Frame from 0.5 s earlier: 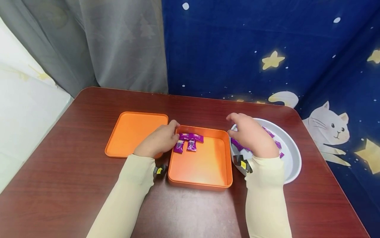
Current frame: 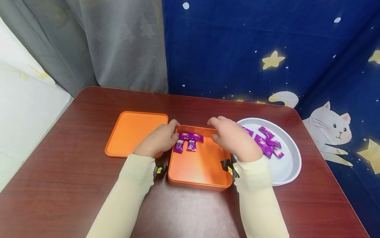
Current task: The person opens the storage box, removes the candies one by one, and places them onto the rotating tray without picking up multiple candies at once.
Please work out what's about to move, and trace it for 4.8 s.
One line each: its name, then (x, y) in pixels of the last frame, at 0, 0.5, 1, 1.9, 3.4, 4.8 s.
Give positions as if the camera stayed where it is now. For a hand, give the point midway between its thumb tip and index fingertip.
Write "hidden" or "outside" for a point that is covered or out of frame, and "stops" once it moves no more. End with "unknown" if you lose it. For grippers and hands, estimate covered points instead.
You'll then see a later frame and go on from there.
right hand: (206, 131) (194, 137) (187, 141) (190, 144) (189, 145) (194, 139)

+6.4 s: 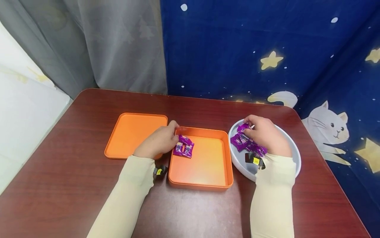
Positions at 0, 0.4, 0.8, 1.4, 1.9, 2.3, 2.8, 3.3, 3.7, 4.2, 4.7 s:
purple wrapped candy: (245, 127) (250, 130) (249, 134) (248, 134) hidden hidden hidden hidden hidden hidden hidden
right hand: (241, 128) (245, 133) (244, 137) (244, 137) (241, 131) (223, 131) (201, 139) (190, 146) (181, 150) (180, 153) (185, 155)

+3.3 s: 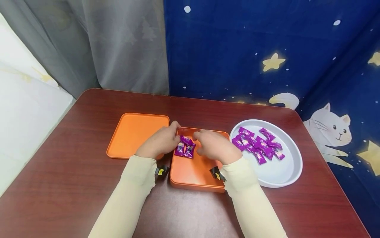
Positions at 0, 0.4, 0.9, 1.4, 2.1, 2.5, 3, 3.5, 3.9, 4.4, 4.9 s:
purple wrapped candy: (189, 152) (187, 151) (187, 151) (192, 157) (193, 157) (193, 156) (193, 155) (193, 155) (194, 152) (197, 148) (206, 142)
right hand: (192, 147) (183, 151) (182, 154) (186, 156) (189, 154) (189, 159) (189, 156) (188, 158) (187, 154) (193, 150) (202, 144)

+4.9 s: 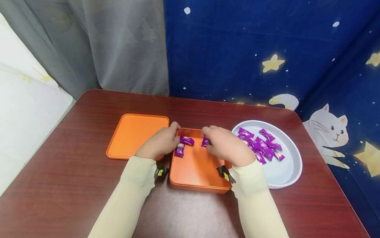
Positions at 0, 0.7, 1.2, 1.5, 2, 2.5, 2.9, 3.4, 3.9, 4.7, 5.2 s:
purple wrapped candy: (205, 142) (219, 137) (233, 134) (241, 133) (251, 134) (256, 136) (258, 137) (256, 138) (256, 138) hidden hidden
right hand: (201, 144) (214, 139) (229, 135) (236, 135) (245, 137) (250, 139) (252, 141) (250, 143) (251, 142) (251, 139) (239, 135)

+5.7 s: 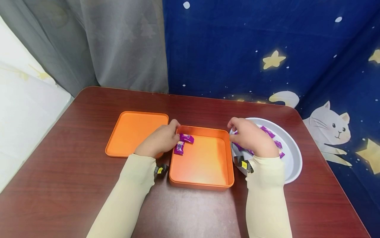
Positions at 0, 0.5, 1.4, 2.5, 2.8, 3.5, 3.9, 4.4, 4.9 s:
purple wrapped candy: (187, 138) (187, 138) (186, 138) (191, 144) (193, 146) (194, 150) (196, 149) (197, 146) (202, 141)
right hand: (226, 133) (208, 137) (185, 143) (186, 149) (189, 149) (190, 151) (192, 149) (193, 147) (197, 141)

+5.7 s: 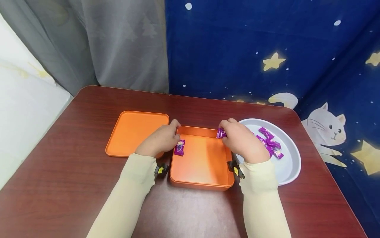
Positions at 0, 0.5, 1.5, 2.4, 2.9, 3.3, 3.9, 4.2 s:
purple wrapped candy: (221, 134) (230, 132) (252, 133) (254, 136) (256, 136) hidden hidden hidden
right hand: (219, 135) (226, 132) (248, 135) (249, 142) (250, 140) (251, 138) (232, 133) (212, 136)

